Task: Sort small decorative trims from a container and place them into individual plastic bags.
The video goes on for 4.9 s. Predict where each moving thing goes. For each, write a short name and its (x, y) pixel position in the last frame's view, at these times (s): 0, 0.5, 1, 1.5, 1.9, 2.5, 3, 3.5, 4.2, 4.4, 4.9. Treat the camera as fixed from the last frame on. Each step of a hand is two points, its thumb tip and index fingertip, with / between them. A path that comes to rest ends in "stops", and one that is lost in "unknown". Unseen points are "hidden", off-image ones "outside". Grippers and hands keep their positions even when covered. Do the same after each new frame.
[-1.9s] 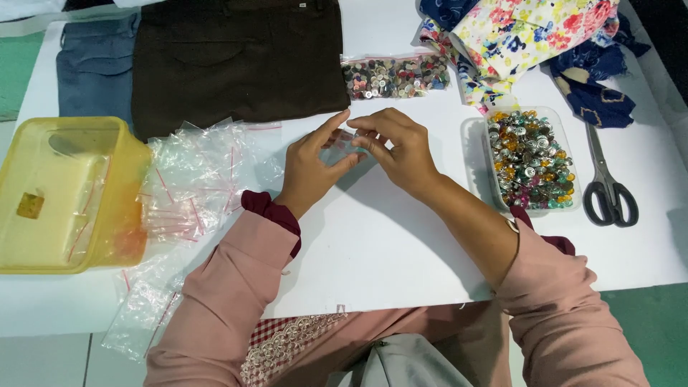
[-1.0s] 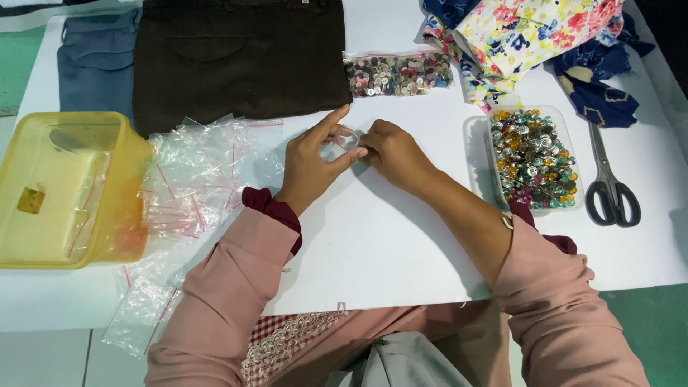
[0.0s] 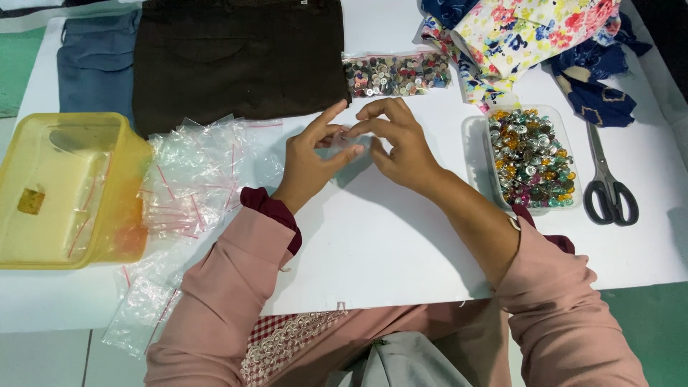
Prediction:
small clear zip bag with teal buttons: (346, 148) (331, 151) (113, 174) (54, 168) hidden hidden hidden hidden hidden hidden hidden
left hand: (362, 150)/(344, 101) (338, 138)/(332, 116) (74, 145)/(71, 109) (0, 177)/(12, 167) (90, 174)/(94, 180) (84, 170)/(86, 169) (105, 87)/(109, 62) (456, 131)/(467, 117) (505, 169)/(521, 139) (507, 169)/(525, 141) (505, 153)/(519, 137)
right hand: (372, 136)/(351, 132) (331, 136)/(328, 134) (86, 171)/(74, 108) (81, 150)/(65, 164) (106, 163)/(115, 162) (100, 157)/(106, 158) (197, 151)/(192, 150) (474, 132)/(470, 119) (547, 158)/(544, 141) (539, 169)/(539, 153) (546, 141)/(538, 130)

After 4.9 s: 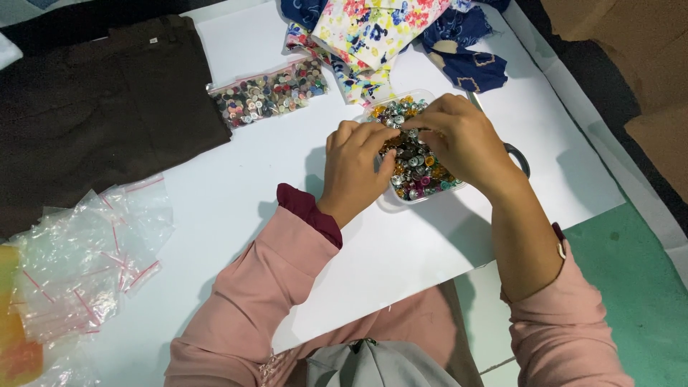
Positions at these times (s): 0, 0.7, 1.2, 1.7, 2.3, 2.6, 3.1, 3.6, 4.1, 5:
amber button: hidden hidden hidden hidden (284, 153) (255, 168) (262, 167) stops
amber button: hidden hidden hidden hidden (299, 161) (292, 162) (283, 162) (274, 163) stops
left hand: (391, 152)/(398, 134) (392, 150)/(390, 138) (391, 150)/(391, 138) (396, 143)/(400, 136) (284, 157)/(285, 148) (256, 171)/(254, 166) (261, 172)/(260, 162) (326, 195)/(326, 187) (418, 174)/(422, 163) (419, 164)/(425, 152)
right hand: (422, 132)/(412, 124) (406, 145)/(401, 134) (405, 150)/(404, 140) (409, 141)/(411, 130) (299, 163)/(302, 160) (279, 167)/(279, 164) (281, 159)/(270, 150) (345, 149)/(332, 136) (440, 167)/(429, 152) (434, 175)/(429, 160)

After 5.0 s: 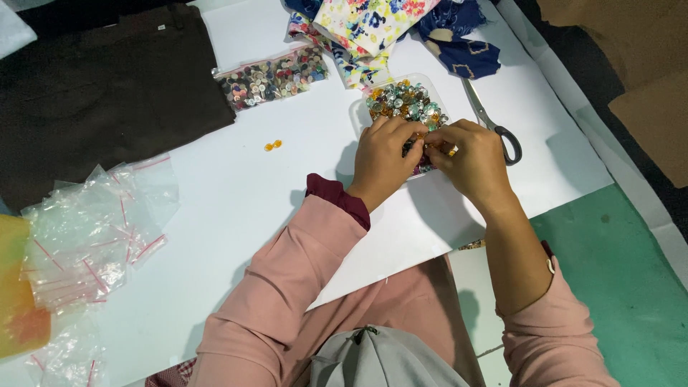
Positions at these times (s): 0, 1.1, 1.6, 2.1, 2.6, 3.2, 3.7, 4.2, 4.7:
left hand: (419, 142)/(425, 131) (271, 157)/(268, 148) (273, 159)/(269, 148) (273, 160)/(266, 145) (327, 146)/(330, 131) (388, 119)/(389, 109) (394, 114)/(392, 109) (393, 118)/(391, 114) (393, 117)/(389, 114)
right hand: (433, 153)/(428, 138) (288, 146)/(285, 139) (286, 150)/(284, 147) (289, 151)/(282, 143) (354, 118)/(342, 105) (406, 108)/(401, 99) (421, 100)/(412, 93) (426, 110)/(418, 101) (418, 115)/(412, 103)

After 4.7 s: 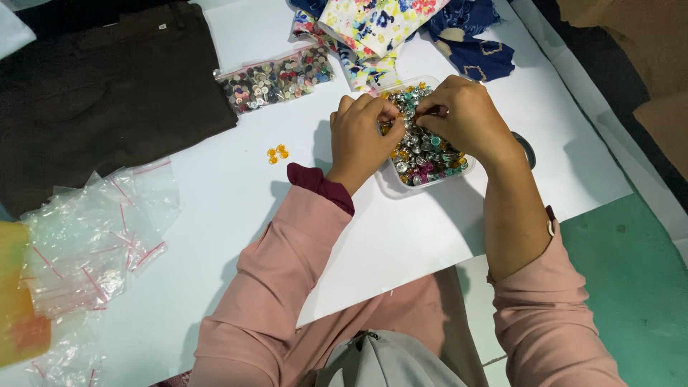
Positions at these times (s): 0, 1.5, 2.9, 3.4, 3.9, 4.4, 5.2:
left hand: (398, 122)/(393, 120) (272, 173)/(268, 171) (388, 126)/(387, 121) (389, 124)/(384, 133) (386, 129)/(393, 126) (391, 128)/(388, 127) (308, 154)/(304, 157)
right hand: (424, 120)/(418, 108) (298, 162)/(297, 158) (423, 103)/(419, 94) (426, 104)/(418, 96) (422, 104)/(414, 94) (417, 105)/(411, 96) (348, 132)/(336, 124)

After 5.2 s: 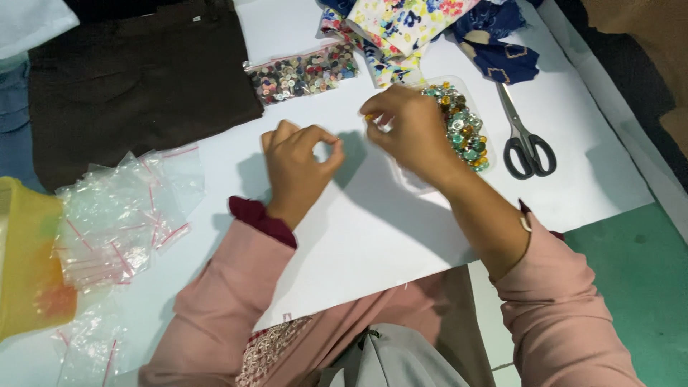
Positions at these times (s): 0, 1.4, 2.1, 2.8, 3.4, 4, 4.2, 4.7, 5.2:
small clear zip bag for amber buttons: hidden hidden hidden (134, 236) (138, 235) (219, 102) (237, 96) (218, 99) (264, 126)
amber button: (370, 117) (310, 158) stops
left hand: (334, 144)/(330, 146) (296, 170)/(294, 162) (166, 198)/(152, 183) (147, 242)/(128, 216) (151, 228)/(119, 207) (228, 101)/(227, 98) (238, 89)/(228, 68) (220, 99)/(203, 111) (280, 123)/(244, 112)
right hand: (373, 124)/(363, 115) (322, 164)/(315, 155) (236, 201)/(226, 195) (157, 225)/(149, 220) (170, 167)/(131, 151) (240, 98)/(206, 69) (242, 86)/(219, 57) (215, 93)/(212, 89) (269, 110)/(254, 106)

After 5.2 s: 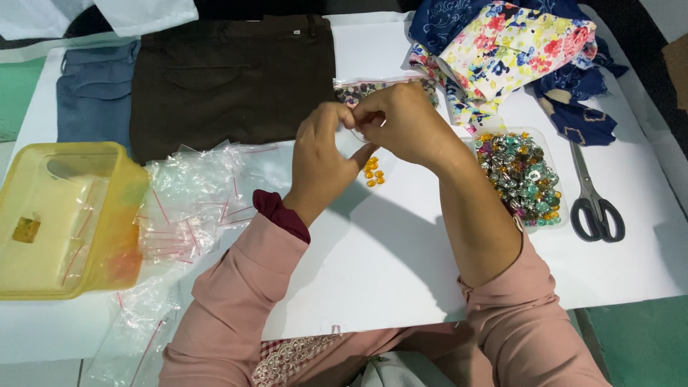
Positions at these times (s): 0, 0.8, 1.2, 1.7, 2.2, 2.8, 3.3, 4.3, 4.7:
small clear zip bag for amber buttons: (360, 142) (323, 174) (331, 178) (343, 182) stops
left hand: (375, 143)/(352, 128) (344, 173)/(322, 148) (350, 177)/(332, 151) (362, 186)/(345, 156) (365, 188)/(347, 156) stops
right hand: (366, 128)/(353, 123) (378, 182)/(374, 175) (375, 183)/(370, 174) (362, 161)/(364, 151) (373, 155)/(370, 148) (376, 173)/(373, 167) (367, 160)/(366, 149) (374, 168)/(372, 138) (376, 164)/(373, 155)

